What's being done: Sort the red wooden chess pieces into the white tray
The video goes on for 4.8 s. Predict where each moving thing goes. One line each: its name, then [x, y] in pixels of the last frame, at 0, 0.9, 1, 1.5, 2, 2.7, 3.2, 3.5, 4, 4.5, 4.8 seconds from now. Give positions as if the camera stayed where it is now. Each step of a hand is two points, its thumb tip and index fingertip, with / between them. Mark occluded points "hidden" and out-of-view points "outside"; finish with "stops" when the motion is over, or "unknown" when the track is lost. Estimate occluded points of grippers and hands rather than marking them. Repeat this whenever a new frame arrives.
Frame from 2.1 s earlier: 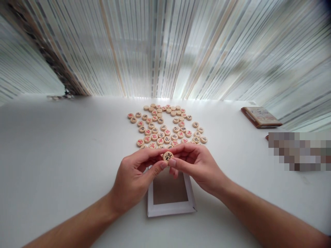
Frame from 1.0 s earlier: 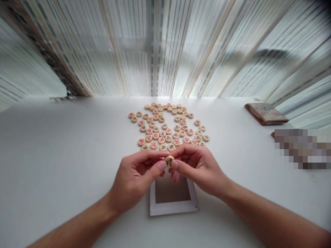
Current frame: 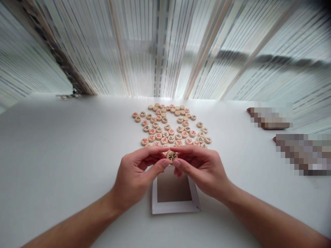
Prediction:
wooden chess piece with black 将 character: [172, 156] [171, 158] [171, 158] [175, 162] [174, 163] [172, 155] [171, 159] [172, 162] [160, 171] [157, 170] [157, 168]
left hand: [170, 162]/[171, 150] [172, 158]/[174, 157] [173, 159]/[175, 157] [176, 171]/[182, 156] [175, 171]/[178, 158] [170, 161]/[173, 152] [173, 167]/[172, 155] [175, 170]/[171, 159] [155, 146]/[157, 152] [157, 149]/[158, 155] [158, 150]/[158, 156]
right hand: [172, 166]/[170, 152] [172, 165]/[176, 162] [172, 165]/[175, 163] [167, 172]/[176, 165] [170, 167]/[176, 171] [170, 169]/[173, 159] [171, 169]/[169, 160] [171, 168]/[169, 162] [161, 175]/[160, 172] [157, 172]/[161, 177] [157, 170]/[161, 175]

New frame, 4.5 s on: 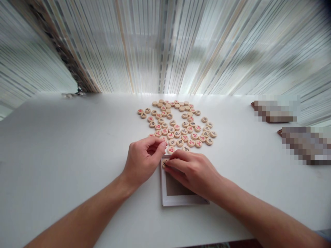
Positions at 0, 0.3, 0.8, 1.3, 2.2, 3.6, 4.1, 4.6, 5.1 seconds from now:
left hand: [166, 143]/[167, 149] [167, 144]/[167, 150] [166, 144]/[167, 149] [166, 143]/[165, 148] [150, 123]/[151, 125] [170, 111]/[170, 113] [171, 106]/[170, 111] [171, 107]/[174, 108] [174, 109]/[172, 114]
right hand: [167, 165]/[170, 170] [166, 163]/[170, 168] [166, 162]/[170, 168] [168, 166]/[168, 166] [188, 108]/[186, 109] [180, 113]/[177, 115] [183, 106]/[181, 109] [186, 109]/[184, 111] [183, 111]/[180, 113]

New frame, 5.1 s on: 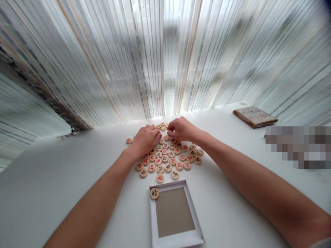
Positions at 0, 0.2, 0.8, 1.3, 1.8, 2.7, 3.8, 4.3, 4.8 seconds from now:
wooden chess piece with red 帅 character: hidden hidden hidden [163, 129] [163, 169] [169, 182] [173, 181] [170, 183] [170, 182]
left hand: [161, 134]/[160, 138] [159, 132]/[157, 138] [153, 130]/[155, 132] [170, 130]/[167, 133] [171, 175]/[166, 166] [171, 182]/[173, 189] [173, 188]/[174, 174] stops
right hand: [170, 133]/[168, 136] [171, 130]/[170, 133] [169, 136]/[170, 136] [163, 136]/[160, 132] [164, 170]/[160, 164] [166, 189]/[170, 185] [168, 199]/[171, 179] [168, 188]/[171, 183] [168, 186]/[169, 181]

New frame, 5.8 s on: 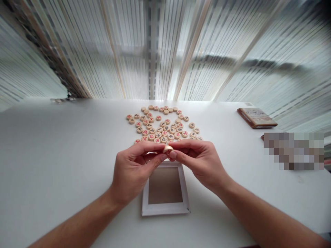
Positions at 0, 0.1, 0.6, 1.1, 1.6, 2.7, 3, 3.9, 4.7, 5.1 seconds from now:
wooden chess piece with red 帅 character: [168, 149] [168, 149] [168, 148] [168, 150] [170, 152] [170, 158] [171, 157] [169, 154] stops
left hand: [168, 156]/[167, 147] [169, 157]/[167, 147] [170, 152]/[167, 146] [170, 153]/[170, 147] [172, 157]/[171, 146] [172, 166]/[176, 154] [171, 164]/[174, 152] [171, 161]/[170, 149] [169, 154]/[172, 149] [169, 152]/[177, 155]
right hand: [169, 156]/[169, 145] [170, 153]/[169, 144] [169, 153]/[164, 143] [169, 153]/[165, 147] [170, 148]/[170, 159] [167, 160]/[173, 165] [168, 163]/[170, 162] [168, 159]/[165, 152] [168, 158]/[163, 149] [168, 160]/[163, 152]

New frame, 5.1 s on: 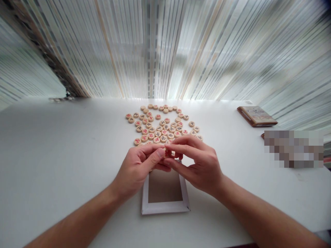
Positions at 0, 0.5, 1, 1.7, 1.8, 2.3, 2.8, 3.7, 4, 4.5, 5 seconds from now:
wooden chess piece with red 帅 character: [168, 152] [157, 166] [149, 167] stops
wooden chess piece with black 士 character: [186, 117] [186, 117] [186, 117] [186, 117] [186, 117] [186, 117] [186, 117] [189, 114] [167, 140] [166, 154] [167, 155]
left hand: [168, 150]/[176, 154] [138, 132]/[146, 139] [144, 137]/[150, 147] [146, 139]/[149, 150] [146, 139]/[149, 150] [133, 130]/[142, 137] [132, 129]/[140, 136] [138, 133]/[145, 143] [148, 140]/[154, 147] [165, 156]/[166, 159] [165, 159]/[167, 160]
right hand: [167, 158]/[162, 151] [156, 170]/[158, 167] [149, 170]/[153, 170] [150, 169]/[151, 169] [150, 169]/[151, 170] [156, 161]/[155, 162] [191, 122]/[188, 124] [184, 113]/[188, 113] [161, 150]/[166, 135] [167, 158]/[165, 151] [167, 160]/[167, 152]

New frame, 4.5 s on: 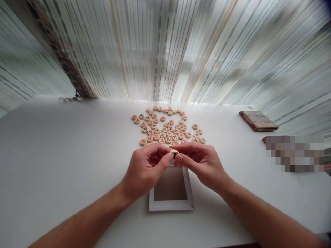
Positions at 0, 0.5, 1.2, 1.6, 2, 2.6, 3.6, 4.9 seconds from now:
wooden chess piece with black 士 character: [174, 154] [175, 155] [178, 153] [181, 158] [180, 160] [177, 155] [177, 151] [179, 156]
left hand: [173, 155]/[173, 159] [173, 159]/[175, 159] [179, 161]/[181, 148] [177, 164]/[183, 154] [179, 167]/[182, 157] [175, 158]/[176, 152] [177, 157]/[176, 146] [178, 164]/[180, 152]
right hand: [175, 157]/[172, 151] [176, 159]/[176, 152] [179, 154]/[176, 146] [176, 168]/[177, 155] [176, 165]/[176, 156] [177, 163]/[175, 147] [179, 156]/[176, 145] [175, 163]/[182, 168]

